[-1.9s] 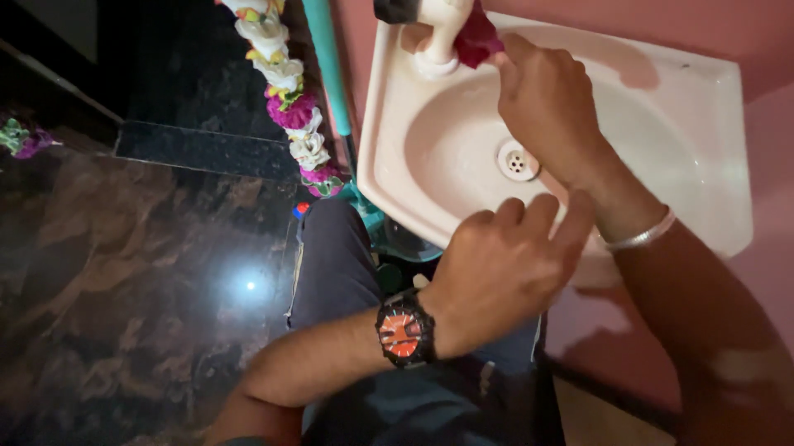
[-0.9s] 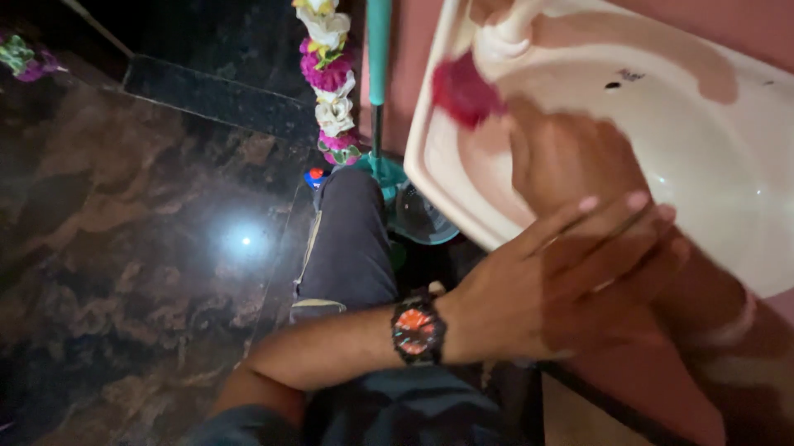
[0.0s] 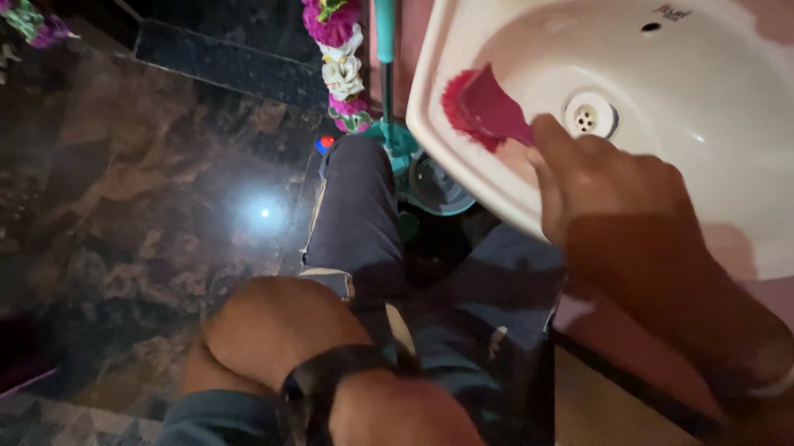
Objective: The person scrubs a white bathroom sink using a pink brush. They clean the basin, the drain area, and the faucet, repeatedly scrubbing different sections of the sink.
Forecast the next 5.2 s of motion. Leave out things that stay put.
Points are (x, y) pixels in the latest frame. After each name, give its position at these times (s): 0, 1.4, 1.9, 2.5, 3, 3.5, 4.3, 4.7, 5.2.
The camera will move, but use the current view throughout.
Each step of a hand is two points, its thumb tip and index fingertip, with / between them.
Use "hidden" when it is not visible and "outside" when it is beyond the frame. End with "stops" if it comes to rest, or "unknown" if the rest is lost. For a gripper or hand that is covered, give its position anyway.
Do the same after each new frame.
pink scrub brush: (504, 116) (520, 9) (574, 209) (558, 194) outside (713, 33) (548, 89) (644, 144) (621, 162)
left hand: outside/(740, 417) (496, 146)/(503, 62) (514, 163)/(515, 99) (564, 188)/(577, 129) (586, 168)/(608, 127) (554, 163)/(574, 113) (448, 178)/(449, 140) (506, 226)/(516, 195) (544, 266)/(563, 242)
right hand: (539, 171)/(546, 142) (545, 48)/(556, 37) (619, 237)/(616, 226) (595, 227)/(597, 218) outside (746, 41)/(751, 28) (565, 104)/(571, 114) (656, 153)/(663, 168) (647, 163)/(650, 171)

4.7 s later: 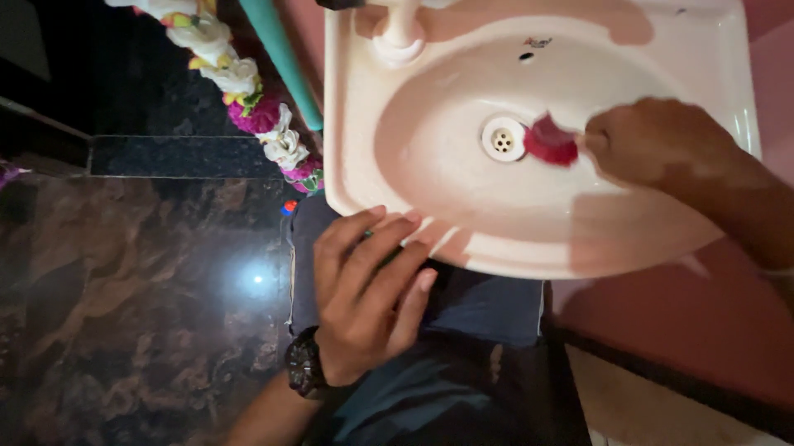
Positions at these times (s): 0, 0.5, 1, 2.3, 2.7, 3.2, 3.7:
pink scrub brush: (558, 139) (542, 160) (501, 170) (515, 26) outside (444, 45) (357, 125)
left hand: (431, 268)/(425, 241) (479, 293)/(484, 269) (540, 279)/(544, 245) outside outside outside outside
right hand: (569, 145)/(583, 155) (563, 156)/(572, 161) (534, 179)/(527, 171) (535, 52)/(556, 47) (460, 15)/(476, 6) (471, 60)/(478, 41) (395, 137)/(392, 120)

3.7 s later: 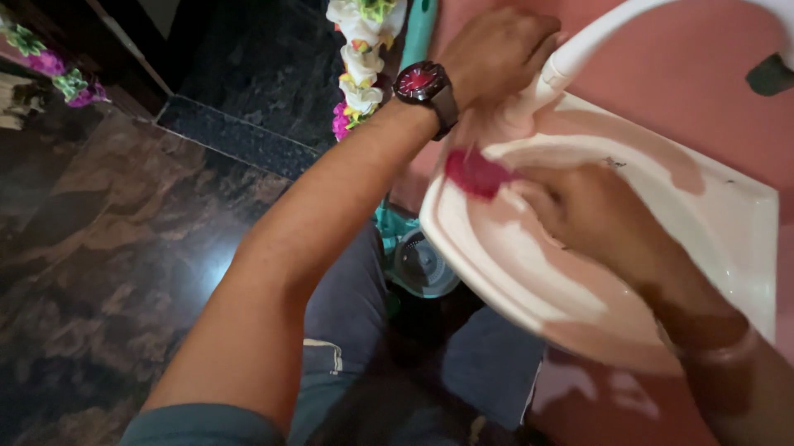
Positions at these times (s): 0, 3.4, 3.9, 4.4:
pink scrub brush: (486, 176) (509, 246) (646, 335) (789, 249)
right hand: (517, 197)/(513, 184) (526, 274)/(539, 269) (672, 365)/(679, 381) outside

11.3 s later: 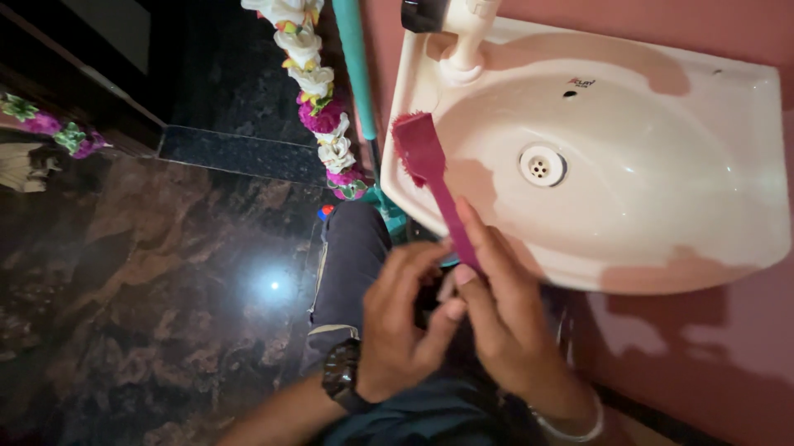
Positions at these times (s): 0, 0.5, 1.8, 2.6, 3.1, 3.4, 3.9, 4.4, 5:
pink scrub brush: (433, 171) (438, 163) (451, 87) (466, 96) (475, 93) (452, 107) (518, 108) (586, 132) (570, 132)
left hand: (459, 293)/(444, 249) (442, 252)/(422, 190) (401, 128)/(422, 94) (428, 129)/(445, 87) (433, 132)/(453, 88) (416, 159)/(433, 109) (480, 182)/(491, 121) (561, 240)/(575, 160) (567, 255)/(582, 163)
right hand: (462, 274)/(459, 203) (421, 300)/(449, 197) (435, 323)/(429, 260) (462, 295)/(458, 245) (508, 236)/(528, 188) (511, 244)/(528, 199) (540, 247)/(562, 214) (601, 256)/(613, 192) (590, 238)/(578, 179)

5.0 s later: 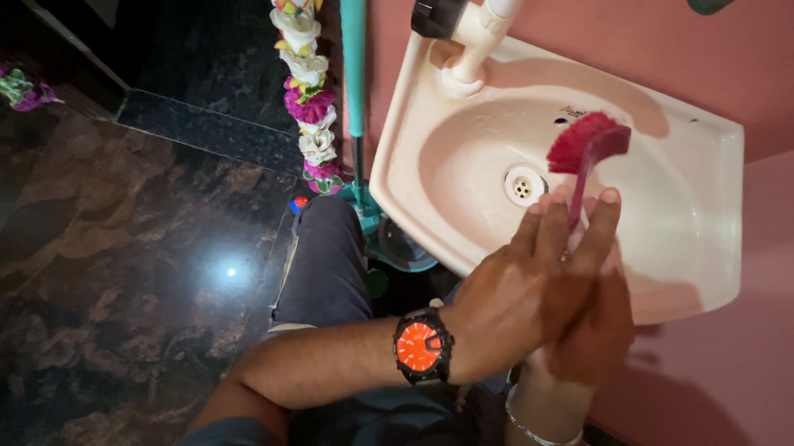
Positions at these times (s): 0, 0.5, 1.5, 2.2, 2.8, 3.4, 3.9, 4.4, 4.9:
pink scrub brush: (588, 159) (592, 172) (517, 41) (511, 44) (520, 26) (531, 56) (522, 39) (558, 56) (555, 40)
left hand: (570, 276)/(603, 189) (563, 327)/(613, 256) outside outside outside outside outside outside outside
right hand: (596, 261)/(585, 204) (606, 250)/(578, 210) (538, 52)/(527, 37) (530, 44)/(519, 34) (520, 42)/(511, 39) (558, 69)/(560, 61) (552, 80)/(562, 51) (595, 96)/(600, 77) (584, 82)/(586, 68)

